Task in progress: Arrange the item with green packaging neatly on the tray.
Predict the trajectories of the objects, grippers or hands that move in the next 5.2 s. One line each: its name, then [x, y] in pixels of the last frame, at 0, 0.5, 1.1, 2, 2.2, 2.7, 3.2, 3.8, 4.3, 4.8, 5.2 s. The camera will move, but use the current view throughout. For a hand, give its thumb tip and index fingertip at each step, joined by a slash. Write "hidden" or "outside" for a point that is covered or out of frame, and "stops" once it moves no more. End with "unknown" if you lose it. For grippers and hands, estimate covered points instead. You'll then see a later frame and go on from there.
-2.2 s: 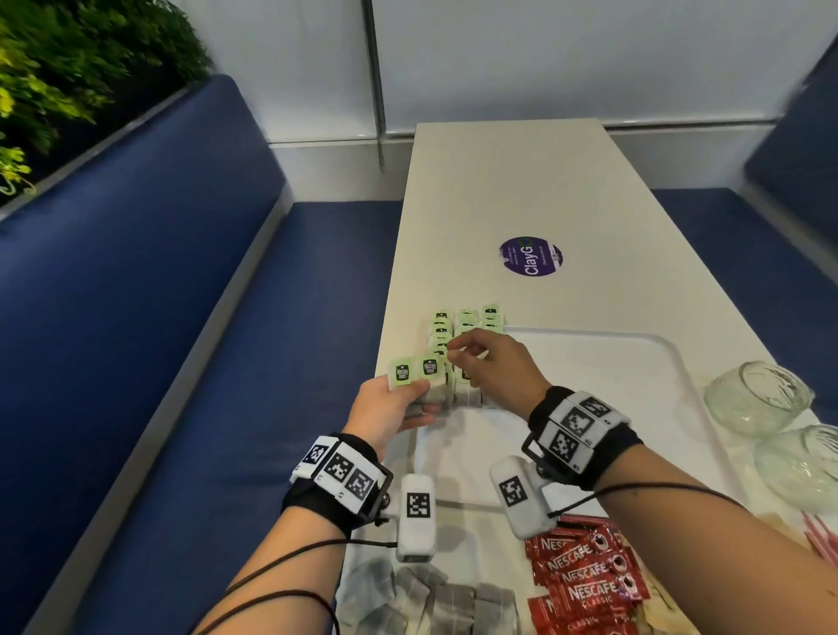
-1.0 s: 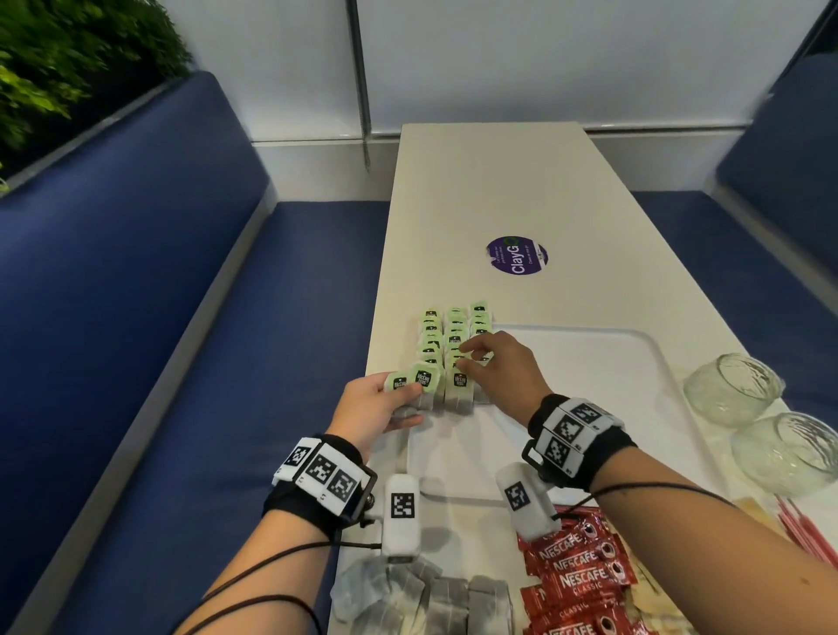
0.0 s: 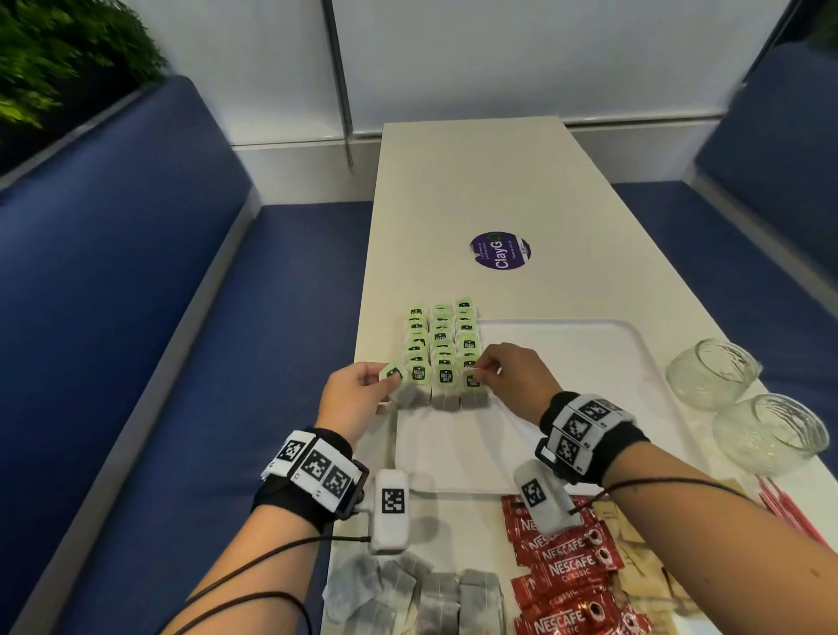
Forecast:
green-tagged tea bag: [473, 388] [474, 391] [469, 388] [470, 369] stops
green-tagged tea bag: [392, 378] [418, 390] [419, 387] stops
green-tagged tea bag: hidden hidden hidden hidden hidden hidden hidden hidden [454, 474] [464, 442] [424, 418]
green-tagged tea bag: hidden hidden hidden [438, 596] [443, 596] [438, 548] [449, 507] [426, 476] [428, 452] [410, 423] [361, 387]
left hand: [395, 378]/[395, 375] [421, 385]/[417, 370] [424, 404]/[420, 386] outside/[452, 553] [448, 620]/[456, 563] [453, 574]/[446, 535] [469, 528]/[482, 504] [442, 466]/[448, 460] [453, 441]/[462, 445] [427, 412]/[431, 416] [366, 384]/[376, 379]
right hand: [478, 371]/[479, 374] [478, 370]/[480, 373] [463, 400]/[476, 385] outside/[460, 562] outside/[469, 577] [503, 565]/[487, 542] [478, 491]/[474, 479] [488, 458]/[499, 463] [462, 463]/[467, 461] [472, 424]/[473, 422] [431, 405]/[428, 405]

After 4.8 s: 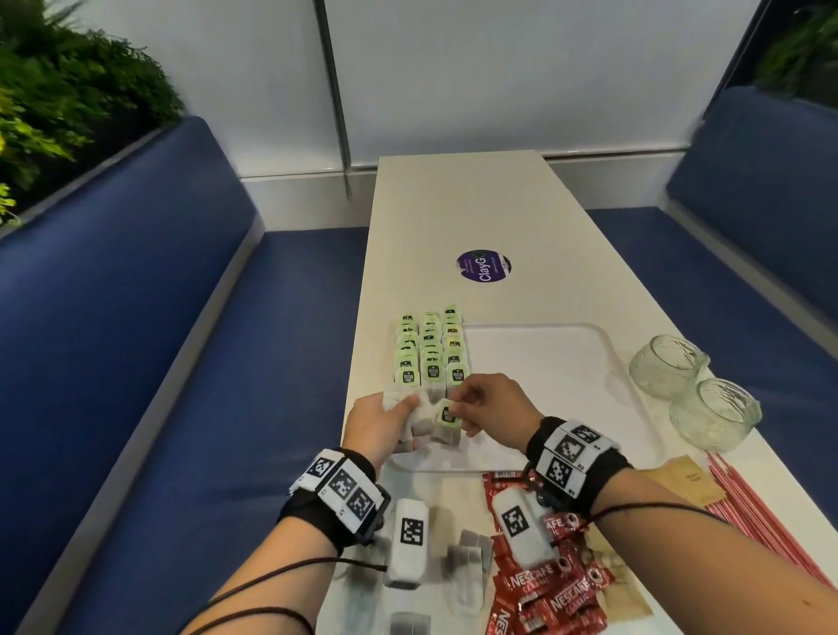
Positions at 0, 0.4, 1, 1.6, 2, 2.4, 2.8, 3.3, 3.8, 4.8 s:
green-tagged tea bag: [448, 422] [413, 405] hidden hidden hidden [408, 387] hidden hidden hidden hidden
green-tagged tea bag: hidden hidden [399, 383] [437, 383] [441, 393] [434, 384] stops
green-tagged tea bag: hidden hidden hidden hidden hidden hidden hidden [443, 370] [449, 362] [457, 386]
green-tagged tea bag: [401, 407] [358, 378] [370, 381] [418, 376] [407, 385] [383, 397] [404, 382] [416, 388] [413, 386] [408, 383]
left hand: [415, 396]/[419, 401] [362, 376]/[371, 372] [386, 372]/[388, 374] [439, 365]/[446, 375] [424, 377]/[428, 388] [384, 379]/[391, 375] [412, 380]/[420, 383] [441, 382]/[435, 380] [461, 370]/[452, 380] [407, 369]/[405, 396]
right hand: [455, 408]/[456, 406] [420, 395]/[417, 394] [415, 359]/[416, 357] [445, 374]/[442, 382] [448, 383]/[452, 387] [448, 376]/[449, 382] [439, 363]/[441, 362] [456, 356]/[460, 361] [461, 358]/[471, 365] [457, 372]/[462, 375]

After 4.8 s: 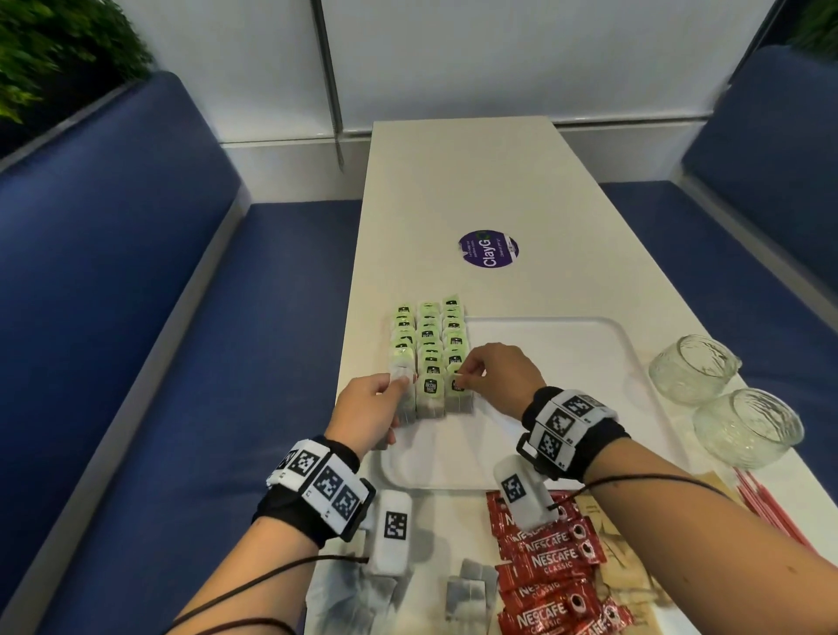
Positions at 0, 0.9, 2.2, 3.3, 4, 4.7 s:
green-tagged tea bag: [403, 390] hidden [403, 419] [400, 406] [400, 405] [399, 393]
green-tagged tea bag: hidden hidden [430, 392] [432, 412] stops
left hand: [403, 375]/[400, 404] [437, 383]/[440, 387] [377, 328]/[420, 351] [410, 417]/[400, 404] [400, 452]/[402, 429] [381, 617]/[365, 543]
right hand: [458, 376]/[464, 379] [434, 376]/[446, 383] [397, 404]/[410, 402] [436, 402]/[443, 401] [433, 453]/[439, 437] [471, 616]/[470, 546]

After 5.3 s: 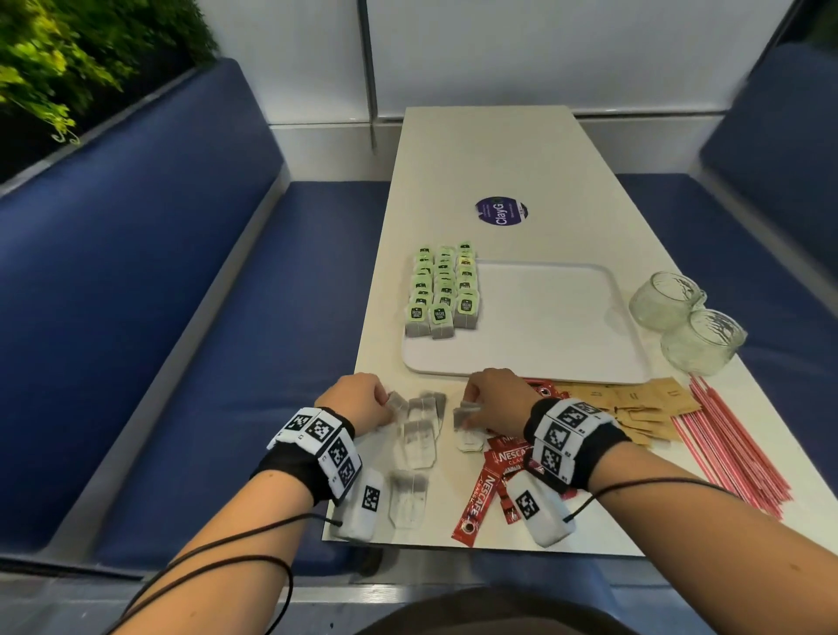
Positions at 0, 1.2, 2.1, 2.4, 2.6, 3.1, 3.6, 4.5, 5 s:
green-tagged tea bag: hidden hidden [455, 316] [462, 335] [470, 322] [464, 306] hidden hidden hidden
green-tagged tea bag: hidden hidden hidden hidden hidden hidden [442, 305] [417, 327] hidden
green-tagged tea bag: [395, 406] [447, 323] [433, 315] [428, 319] [421, 320] [420, 307] [426, 293] [389, 305] [410, 307]
left hand: [390, 409]/[385, 407] [451, 323]/[456, 313] [446, 314]/[452, 317] [440, 315]/[445, 317] [422, 315]/[431, 318] [422, 309]/[426, 304] [440, 288]/[436, 303] [389, 287]/[399, 286] [412, 294]/[404, 294]
right hand: [462, 418]/[468, 401] [460, 324]/[447, 343] [467, 314]/[459, 310] [467, 329]/[472, 337] [476, 319]/[478, 324] [465, 291]/[473, 291] [453, 291]/[458, 296] [423, 319]/[429, 321] [416, 298]/[421, 300]

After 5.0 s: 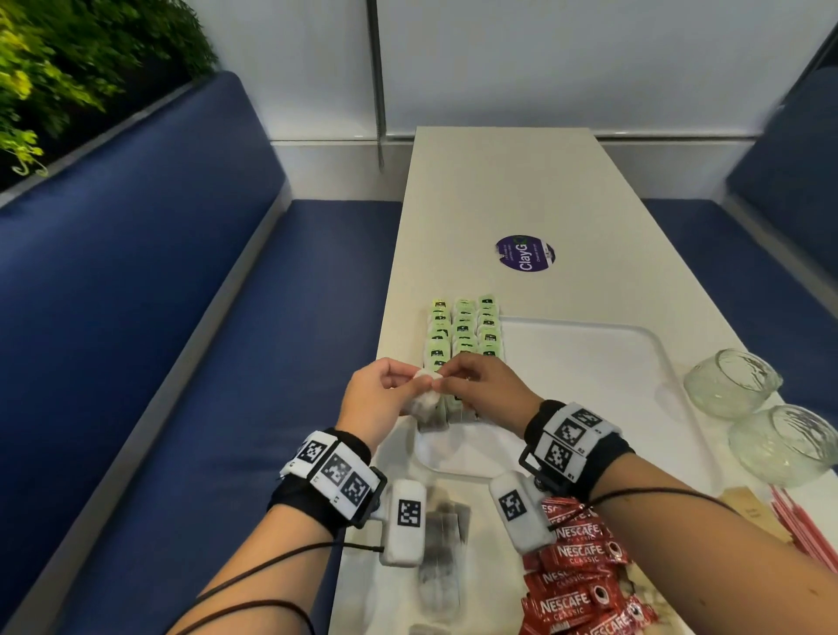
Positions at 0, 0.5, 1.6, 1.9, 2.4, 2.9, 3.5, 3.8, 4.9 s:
green-tagged tea bag: [427, 395] [459, 400] [466, 408] [467, 412] [465, 422] [465, 422] [465, 422] [465, 422] hidden
green-tagged tea bag: hidden hidden hidden hidden [439, 544] [476, 540] [494, 455] [491, 445] hidden
green-tagged tea bag: outside outside outside outside outside [426, 594] [432, 477] hidden hidden
left hand: [429, 377]/[419, 375] [457, 390]/[459, 387] [465, 418]/[456, 403] [459, 425]/[456, 409] [439, 587]/[420, 549] [435, 595]/[440, 573] [430, 489]/[444, 498] [484, 478]/[504, 483] [480, 421]/[488, 421]
right hand: [434, 383]/[440, 384] [455, 385]/[466, 387] [482, 409]/[491, 404] [483, 420]/[486, 411] [432, 550]/[440, 490] [468, 547]/[481, 514] [500, 459]/[504, 454] [498, 434]/[502, 437] [505, 411]/[501, 409]

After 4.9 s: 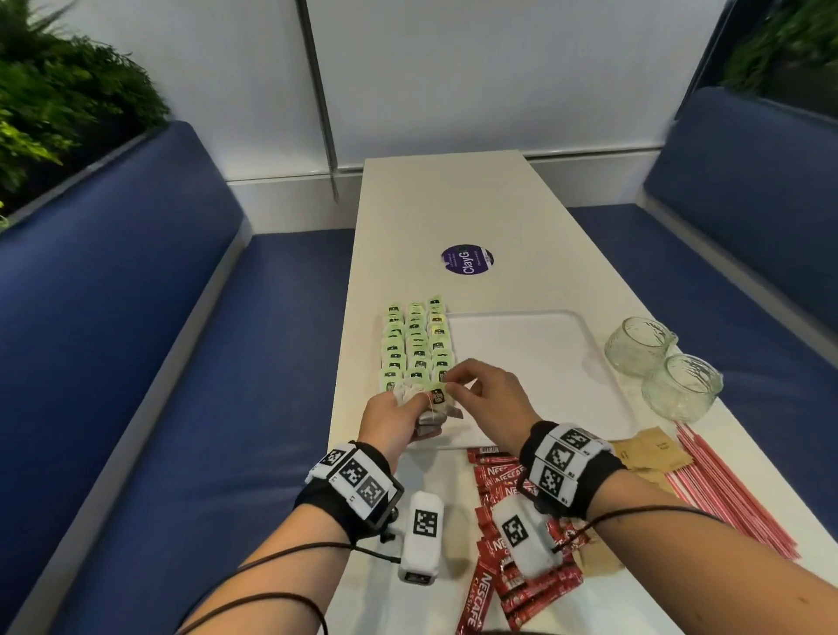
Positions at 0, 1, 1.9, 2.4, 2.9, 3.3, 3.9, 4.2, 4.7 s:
green-tagged tea bag: [436, 402] [443, 394] hidden hidden hidden hidden hidden [440, 362] [440, 362]
green-tagged tea bag: hidden hidden [416, 379] [423, 417] [417, 401] hidden hidden hidden hidden
green-tagged tea bag: hidden [403, 398] [388, 412] [380, 420] [384, 399] [411, 392] [415, 389] [405, 418] [393, 406]
green-tagged tea bag: hidden [382, 394] [405, 378] [366, 406] [368, 396] [380, 385] [396, 382] [362, 380] [352, 392]
left hand: [429, 396]/[436, 396] [405, 394]/[403, 386] [413, 380]/[414, 397] [383, 403]/[392, 411] [378, 400]/[389, 394] [391, 388]/[399, 391] [402, 381]/[413, 400] [364, 384]/[381, 387] [356, 395]/[363, 394]
right hand: [448, 382]/[445, 382] [446, 361]/[453, 357] [433, 368]/[429, 366] [431, 395]/[434, 402] [418, 380]/[428, 380] [414, 373]/[423, 378] [420, 369]/[417, 366] [408, 393]/[408, 400] [395, 381]/[396, 388]

